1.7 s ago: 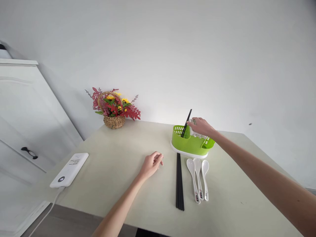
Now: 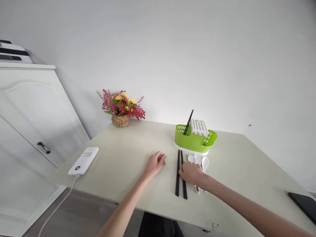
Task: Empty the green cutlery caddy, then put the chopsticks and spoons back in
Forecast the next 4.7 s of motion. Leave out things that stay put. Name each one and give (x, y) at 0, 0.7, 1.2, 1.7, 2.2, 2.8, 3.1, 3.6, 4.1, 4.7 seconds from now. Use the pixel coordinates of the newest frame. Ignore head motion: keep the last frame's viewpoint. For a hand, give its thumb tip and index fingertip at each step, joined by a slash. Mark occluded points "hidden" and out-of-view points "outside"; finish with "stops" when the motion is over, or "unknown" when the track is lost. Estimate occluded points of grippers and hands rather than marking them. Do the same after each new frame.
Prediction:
pair of black chopsticks: hidden (190, 176) (173, 139) (169, 147) (169, 148) (173, 146) (174, 148) (173, 147) (192, 115) (186, 125)
left hand: (166, 155)/(167, 160) (166, 156)/(166, 160) (162, 152)/(170, 158) (166, 156)/(171, 157) (169, 159)/(171, 160) (169, 160)/(171, 161) (170, 162)/(170, 163) (169, 163)/(170, 165) (168, 161)/(167, 157) (167, 159)/(168, 158)

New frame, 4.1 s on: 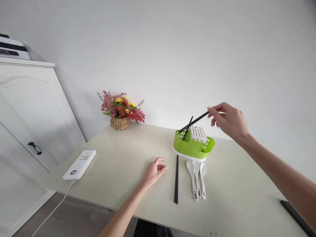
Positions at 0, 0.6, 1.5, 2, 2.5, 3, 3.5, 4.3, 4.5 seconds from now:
pair of black chopsticks: (194, 122) (186, 131) (182, 128) stops
pair of black chopsticks: (177, 179) (177, 179) (177, 179) (174, 178) (171, 178) (184, 180) (167, 130) (176, 124) (180, 124)
left hand: (168, 167)/(166, 163) (167, 165)/(168, 164) (168, 165)/(168, 166) (168, 164)/(168, 166) (161, 156)/(161, 158) (180, 160)/(178, 160) (159, 121)/(156, 121) (176, 117)/(173, 117) (181, 119)/(177, 119)
right hand: (207, 108)/(210, 115) (188, 118)/(190, 119) (180, 169)/(185, 172) unknown

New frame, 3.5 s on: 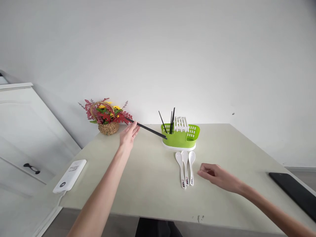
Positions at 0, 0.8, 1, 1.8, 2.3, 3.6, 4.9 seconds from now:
pair of black chopsticks: (147, 128) (160, 120) (164, 120) (167, 120) stops
white spoon: (181, 168) (181, 168) (181, 168) (181, 168) (181, 168) (178, 168) (170, 130)
left hand: (137, 121)/(135, 122) (159, 113)/(156, 114) (164, 115)/(161, 115) (164, 119)/(163, 121) (147, 143)/(148, 147) (174, 161)/(174, 165) (169, 129)/(171, 127)
right hand: (198, 171)/(209, 178) (213, 168)/(220, 178) (213, 169)/(220, 178) (213, 170)/(219, 179) (201, 165)/(206, 174) (183, 179)/(190, 188) (219, 169)/(218, 169)

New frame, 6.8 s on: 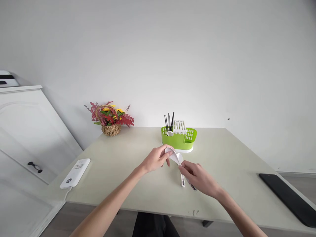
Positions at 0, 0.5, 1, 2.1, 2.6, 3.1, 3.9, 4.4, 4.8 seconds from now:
white spoon: (177, 161) (150, 119) (164, 129) (165, 133) stops
white spoon: (181, 169) (181, 169) (181, 169) (181, 169) (182, 170) (172, 150) (159, 121) (161, 128) (161, 131)
left hand: (174, 152)/(176, 153) (144, 116)/(145, 115) (162, 131)/(167, 129) (160, 135)/(160, 131) (184, 163)/(179, 156) unknown
right hand: (178, 166)/(186, 177) (199, 164)/(197, 164) (200, 166)/(199, 167) (201, 168)/(200, 170) (201, 168)/(200, 170) (201, 168)/(200, 170) (199, 170)/(200, 172) (199, 168)/(199, 170) (192, 151)/(194, 144)

